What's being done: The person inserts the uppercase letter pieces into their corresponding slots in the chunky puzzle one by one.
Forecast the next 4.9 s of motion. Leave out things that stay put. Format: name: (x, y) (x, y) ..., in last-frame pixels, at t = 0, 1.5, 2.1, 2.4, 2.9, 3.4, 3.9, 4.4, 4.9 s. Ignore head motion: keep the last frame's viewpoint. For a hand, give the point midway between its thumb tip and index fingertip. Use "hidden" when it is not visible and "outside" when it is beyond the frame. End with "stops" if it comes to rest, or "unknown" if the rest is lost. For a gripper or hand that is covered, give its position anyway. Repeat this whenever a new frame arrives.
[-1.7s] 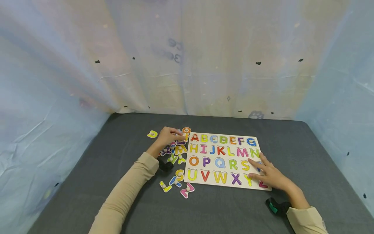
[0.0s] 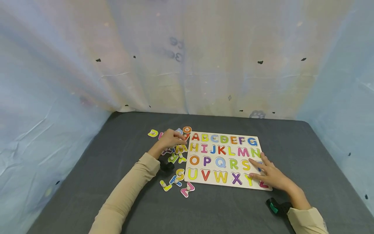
pink letter I piece: hidden (173, 139) (174, 138) (178, 138) (184, 139) (194, 140) (204, 147) stops
left hand: (183, 142) (169, 140) (171, 139) (174, 139) (181, 140) (192, 141) (200, 145) stops

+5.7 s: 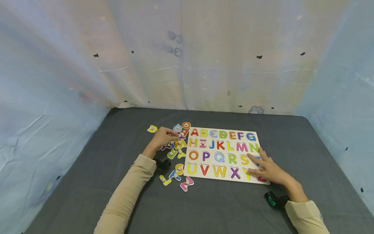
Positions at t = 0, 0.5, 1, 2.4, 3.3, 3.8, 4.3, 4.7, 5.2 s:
blue letter J piece: hidden hidden (172, 143) (193, 142) (211, 145) stops
left hand: (177, 138) (171, 142) (170, 142) (190, 141) (206, 146) (205, 146) (208, 148) (211, 145) (211, 144)

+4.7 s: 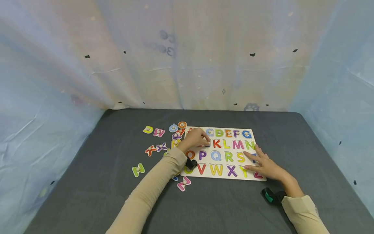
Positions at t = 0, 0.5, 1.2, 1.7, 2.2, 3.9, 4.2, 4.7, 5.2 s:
red letter K piece: (150, 150) (150, 150) (150, 150) (150, 150) (150, 150) (149, 148) (153, 147) (161, 144) (172, 142)
left hand: (207, 144) (207, 143) (179, 139) (161, 142) (150, 146) (144, 147) (148, 146) (156, 144) (167, 141)

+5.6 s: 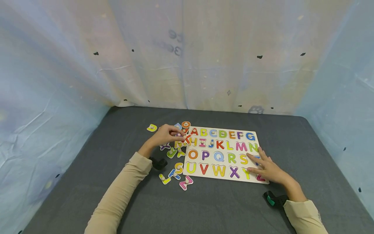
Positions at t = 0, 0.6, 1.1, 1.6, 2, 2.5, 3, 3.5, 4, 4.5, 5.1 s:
red letter K piece: (186, 139) (199, 139) (210, 138) (219, 143) stops
left hand: (181, 138) (195, 138) (206, 138) (214, 140) (217, 143) (217, 144) (217, 142) (201, 138) (186, 141) (173, 152) (162, 174)

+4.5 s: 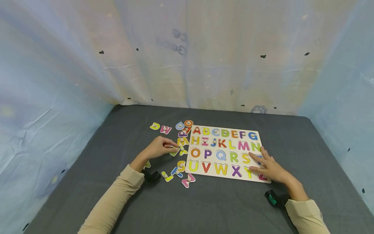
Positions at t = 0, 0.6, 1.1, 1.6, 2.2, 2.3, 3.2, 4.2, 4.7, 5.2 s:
yellow letter L piece: (167, 177) (167, 177) (167, 177) (167, 178) (172, 167) (173, 163) (194, 145) (222, 143) (231, 145) (232, 145)
left hand: (175, 150) (164, 172) (162, 179) (162, 179) (166, 168) (169, 165) (191, 147) (219, 144) (228, 145) (229, 145)

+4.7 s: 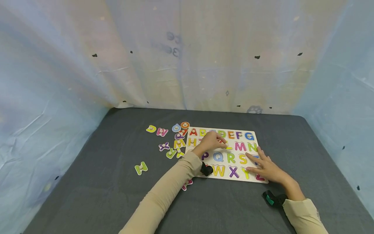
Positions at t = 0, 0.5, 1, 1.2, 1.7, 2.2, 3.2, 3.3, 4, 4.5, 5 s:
pink letter M piece: (162, 132) (162, 132) (162, 132) (162, 132) (162, 132) (162, 132) (163, 132) (163, 132) (163, 133) (164, 133) (177, 132)
left hand: (224, 146) (226, 146) (225, 146) (225, 145) (220, 141) (196, 134) (160, 130) (159, 130) (159, 131) (159, 132) (172, 131)

